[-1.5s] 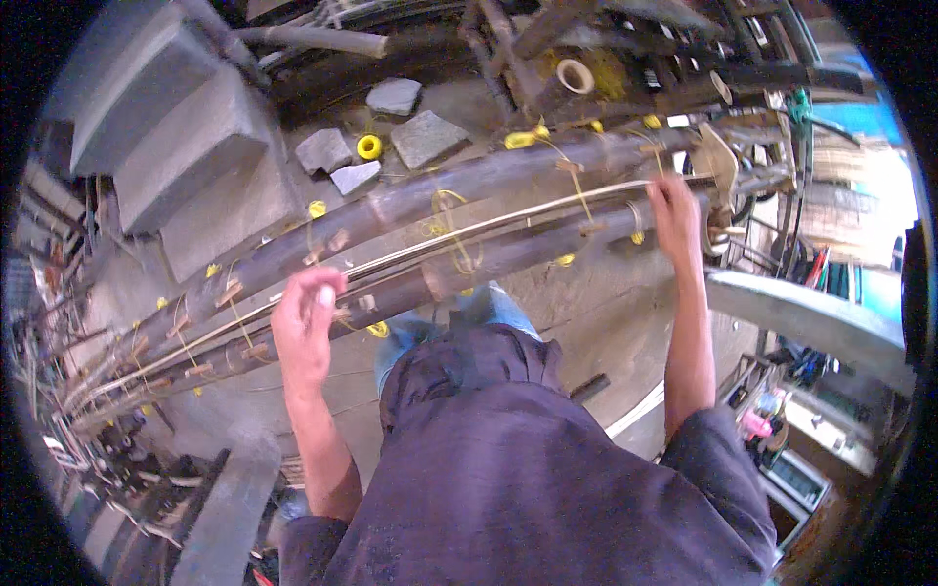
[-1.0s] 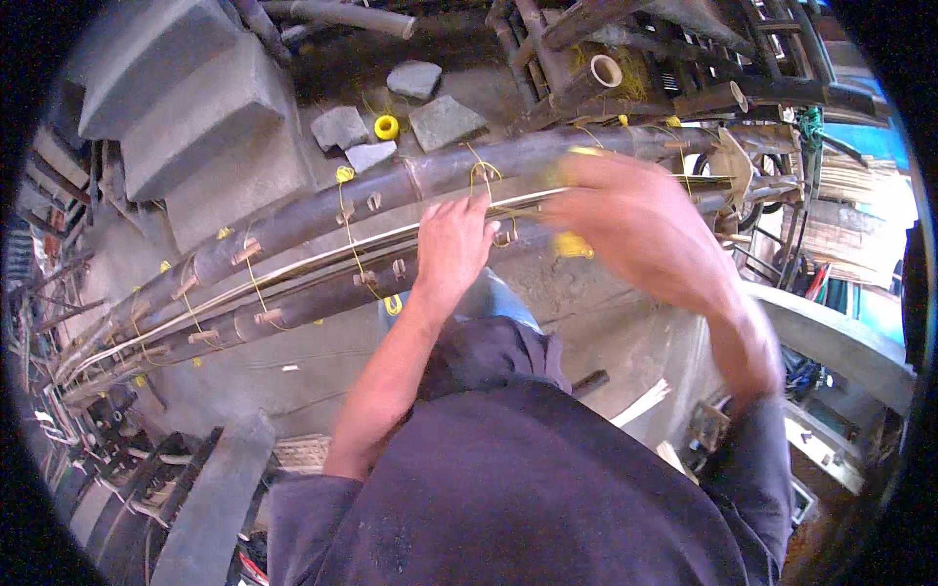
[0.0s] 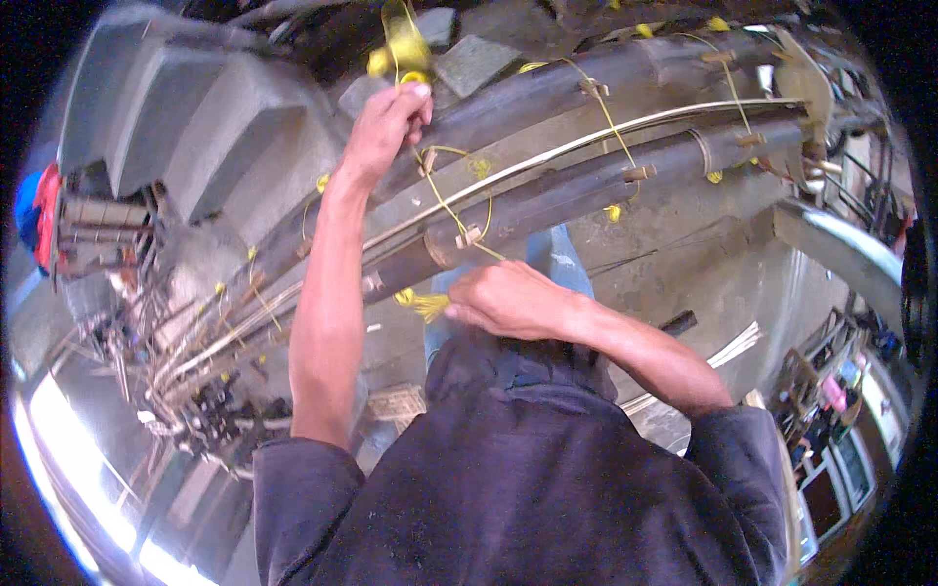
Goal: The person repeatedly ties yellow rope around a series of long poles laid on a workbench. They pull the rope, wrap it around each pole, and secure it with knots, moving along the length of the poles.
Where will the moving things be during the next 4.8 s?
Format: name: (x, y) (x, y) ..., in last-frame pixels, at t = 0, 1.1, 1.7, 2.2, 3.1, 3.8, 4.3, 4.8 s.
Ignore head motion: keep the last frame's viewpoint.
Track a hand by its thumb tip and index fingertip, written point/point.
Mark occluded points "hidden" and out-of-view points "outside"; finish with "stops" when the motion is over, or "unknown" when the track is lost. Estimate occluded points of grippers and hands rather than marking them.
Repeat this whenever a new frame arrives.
yellow rope with bundled ends: (447, 205) (420, 204) stops
yellow rope with bundled ends: (323, 279) (323, 279) (323, 279) (323, 279) (309, 253) (340, 262) (327, 265) (327, 265)
thin bamboo strip: (476, 186) (476, 186) (359, 248) (387, 235) (416, 204) (387, 225) stops
left hand: (419, 79)/(423, 120) (226, 322)/(235, 307) (312, 275)/(316, 258) (293, 264)/(294, 266) (349, 256)/(348, 249) (314, 139)/(332, 156) (247, 230)/(258, 219) (212, 329)/(220, 317)
right hand: (453, 315)/(468, 305) (378, 232)/(397, 221) (384, 216)/(400, 204) (538, 111)/(559, 104) (263, 226)/(265, 203) (374, 346)/(362, 334) (549, 118)/(556, 118) (462, 329)/(464, 311)

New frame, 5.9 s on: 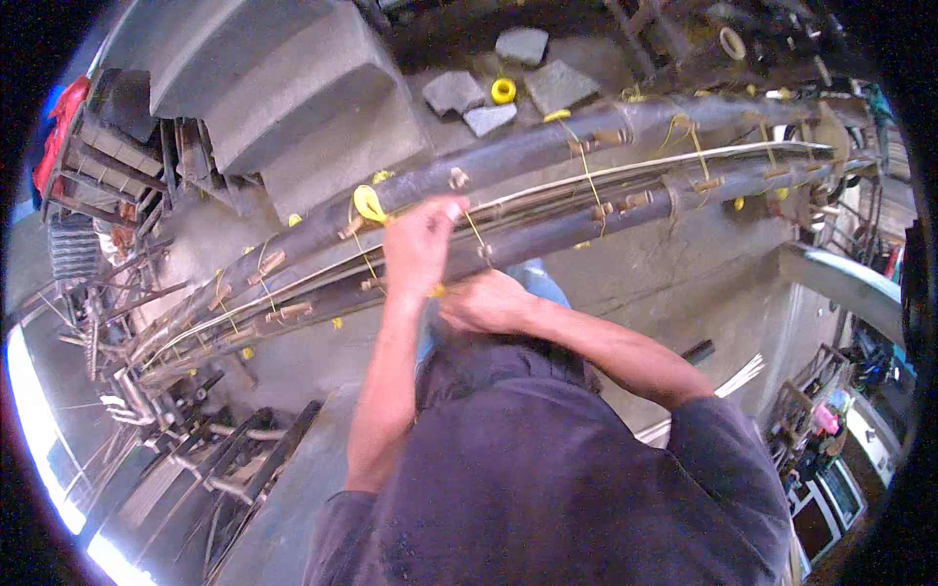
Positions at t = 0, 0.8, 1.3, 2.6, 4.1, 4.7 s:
yellow rope with bundled ends: (472, 230) (347, 275) (301, 191) (366, 267) (341, 264) (341, 264)
yellow rope with bundled ends: (366, 264) (366, 264) (366, 264) (366, 264) (228, 319) (250, 299)
thin bamboo strip: (498, 201) (432, 224) (422, 219) (407, 238) (331, 260) (279, 291)
left hand: (454, 201)/(456, 209) (353, 254)/(358, 236) (369, 255)/(366, 250) (356, 129)/(360, 164) (284, 296)/(287, 290) (252, 210)/(261, 205)
right hand: (447, 318)/(461, 314) (373, 310)/(378, 297) (322, 242)/(336, 236) (378, 351)/(385, 344) (253, 306)/(264, 308) (310, 368)/(300, 356)

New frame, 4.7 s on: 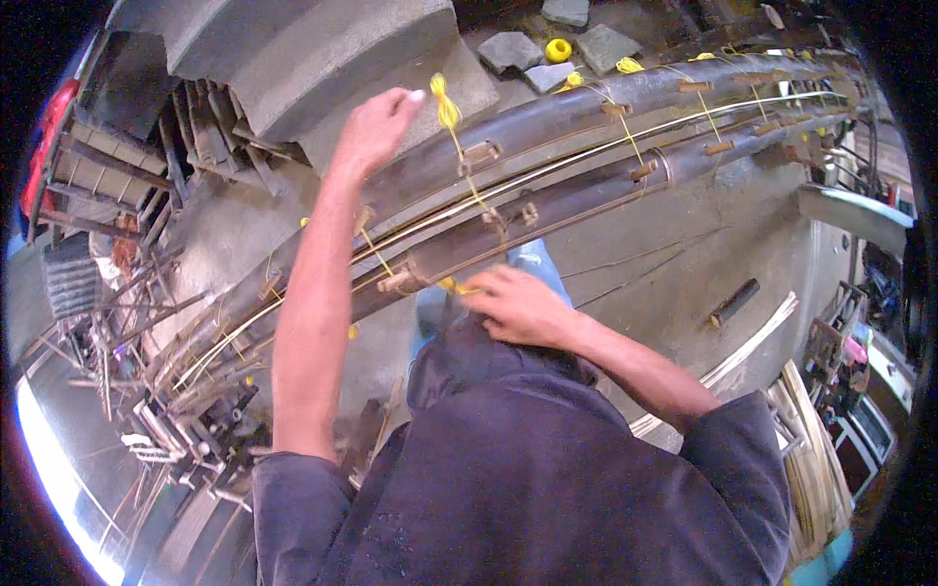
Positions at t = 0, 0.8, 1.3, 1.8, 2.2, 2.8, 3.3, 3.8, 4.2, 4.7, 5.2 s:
yellow rope with bundled ends: (476, 190) (483, 201) (496, 198) (502, 199) (467, 198) stops
yellow rope with bundled ends: (377, 253) (377, 253) (377, 253) (377, 253) (382, 259) (337, 225) (375, 264) (364, 258) stops
yellow rope with bundled ends: (287, 314) (287, 314) (287, 314) (287, 314) (287, 314) (287, 314) (287, 314) (287, 314) (255, 317) (257, 304) (292, 308)
thin bamboo strip: (513, 182) (513, 182) (513, 182) (528, 178) (463, 216) (542, 163) (482, 193) (482, 193) (465, 195) (443, 198) (448, 214)
left hand: (418, 99)/(413, 104) (485, 173)/(441, 147) (463, 202)/(444, 170) (457, 216)/(461, 196) (338, 235)/(342, 220) (390, 240)/(385, 239) (353, 143)/(357, 166) (273, 206)/(281, 198) (294, 303)/(294, 285) (292, 297)/(290, 294) (277, 202)/(286, 217)
right hand: (490, 317)/(476, 301) (506, 236)/(505, 233) (524, 273)/(543, 241) (520, 262)/(524, 266) (423, 312)/(425, 302) (312, 169)/(331, 180) (404, 346)/(405, 338) (440, 395)/(437, 370) (268, 368)/(273, 355) (260, 309)/(272, 306) (304, 347)/(310, 334)

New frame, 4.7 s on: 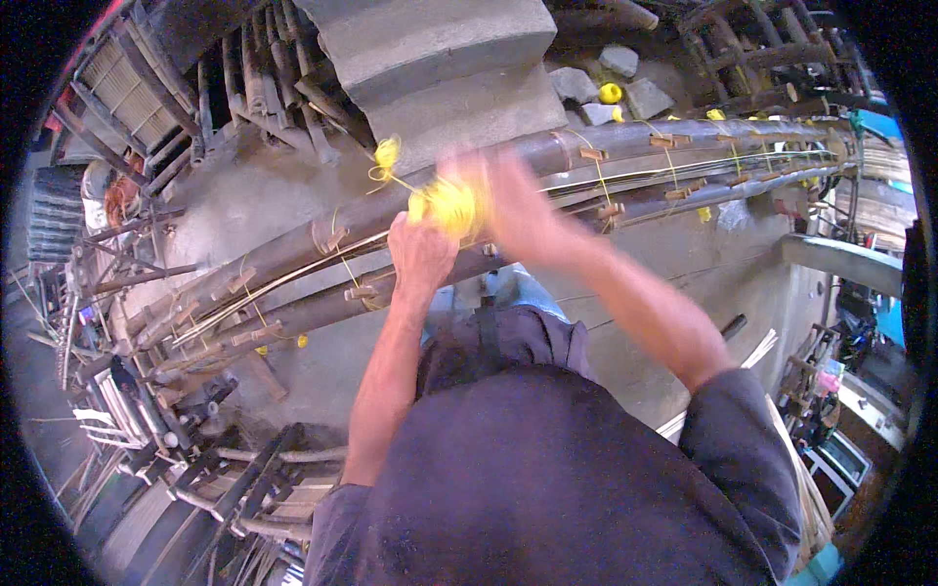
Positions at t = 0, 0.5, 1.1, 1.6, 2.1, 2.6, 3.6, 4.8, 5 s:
yellow rope with bundled ends: (437, 202) (476, 222) (466, 224) (466, 224) (466, 224) (466, 224) (466, 224) hidden hidden
yellow rope with bundled ends: (349, 271) (349, 271) (349, 271) (337, 292) (310, 185) (359, 260) (374, 251) stops
yellow rope with bundled ends: (258, 312) (258, 312) (258, 312) (258, 312) (258, 312) (270, 283) (293, 235) (260, 285) (257, 287)
thin bamboo strip: (579, 185) (580, 199) (580, 199) (536, 194) (537, 191) (507, 202) (404, 228) (277, 268) (277, 268)
left hand: (456, 217)/(448, 215) (468, 116)/(459, 138) (251, 221)/(259, 215) (357, 254)/(355, 245) (362, 248)/(358, 243) (355, 140)/(360, 154) (278, 267)/(282, 262) (234, 299)/(236, 282) (185, 281)/(186, 267)
right hand: (444, 208)/(453, 212) (495, 266)/(499, 255) (448, 235)/(435, 245) (343, 324)/(351, 313) (321, 189)/(335, 200) (371, 351)/(377, 345) (248, 203)/(270, 206) (266, 323)/(277, 317) (247, 286)/(261, 272)

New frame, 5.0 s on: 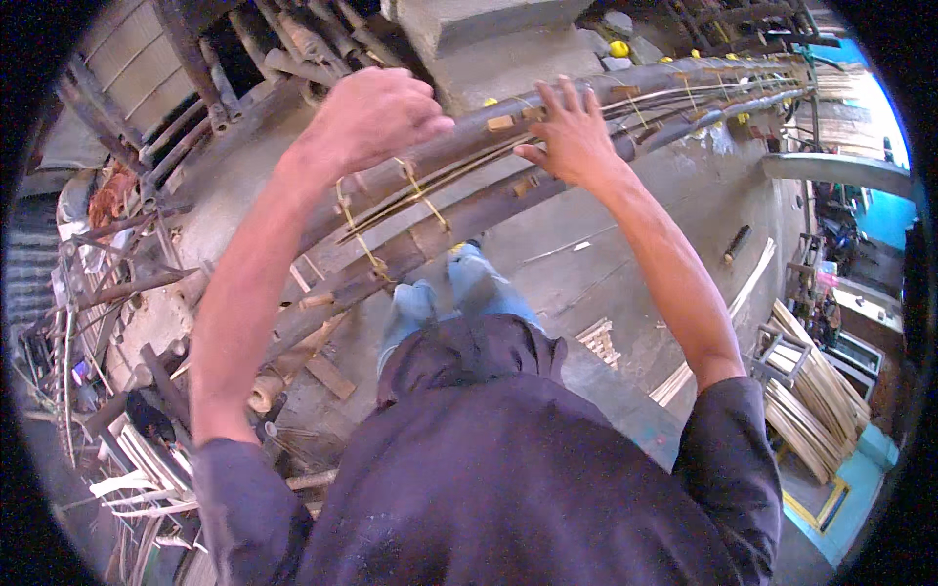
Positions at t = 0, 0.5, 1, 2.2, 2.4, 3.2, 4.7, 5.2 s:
yellow rope with bundled ends: (428, 202) (436, 217) (388, 155) (416, 208) stops
yellow rope with bundled ends: (361, 239) (361, 239) (361, 239) (361, 239) (361, 239) (361, 239) (346, 176) (343, 247)
left hand: (443, 126)/(416, 123) (418, 220)/(407, 207) (420, 201)/(418, 202) (395, 117)/(384, 133) (366, 108)/(357, 112) (258, 225)/(268, 216) (364, 235)/(359, 237) (311, 114)/(304, 137)
right hand: (525, 140)/(541, 125) (476, 242)/(477, 238) (340, 84)/(347, 101) (451, 312)/(445, 306) (462, 195)/(454, 184) (430, 203)/(433, 197) (310, 81)/(310, 97) (372, 356)/(382, 352)

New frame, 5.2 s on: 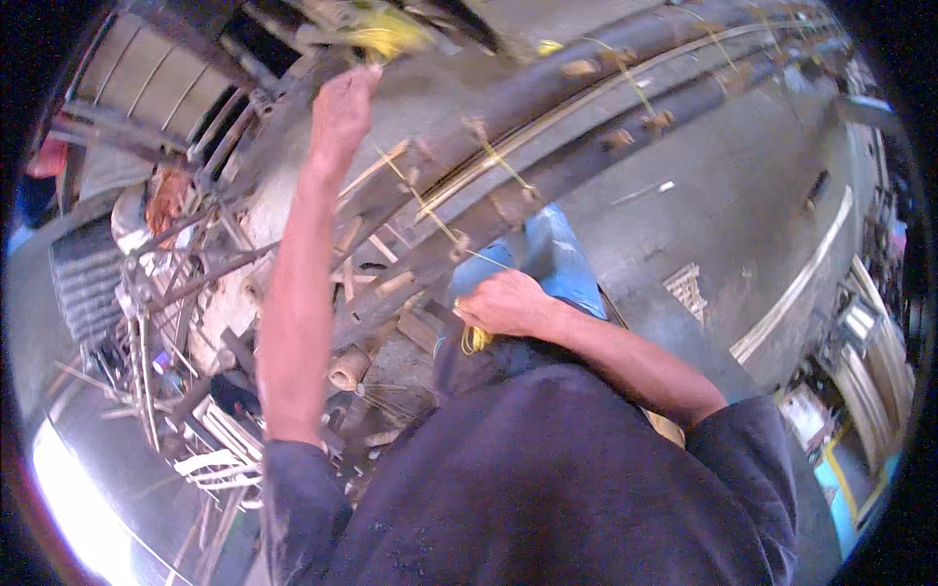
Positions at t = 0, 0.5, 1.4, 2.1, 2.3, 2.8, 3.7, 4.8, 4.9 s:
thin bamboo strip: hidden (798, 185) (719, 171) (874, 160) (845, 107) (829, 49) hidden hidden hidden
left hand: (371, 74)/(368, 98) (386, 83)/(365, 83) (756, 107)/(744, 72) (741, 215)/(734, 181) (681, 174)/(671, 159) (634, 121)/(608, 112) (648, 143)/(627, 137) (822, 80)/(811, 64) (848, 137)/(843, 131)
right hand: (464, 320)/(475, 315) (672, 249)/(680, 238) (671, 192)/(669, 195) (852, 164)/(851, 165) (798, 103)/(798, 105) (750, 40)/(748, 41) (798, 66)/(796, 57) (790, 149)/(784, 144) (814, 140)/(810, 135)

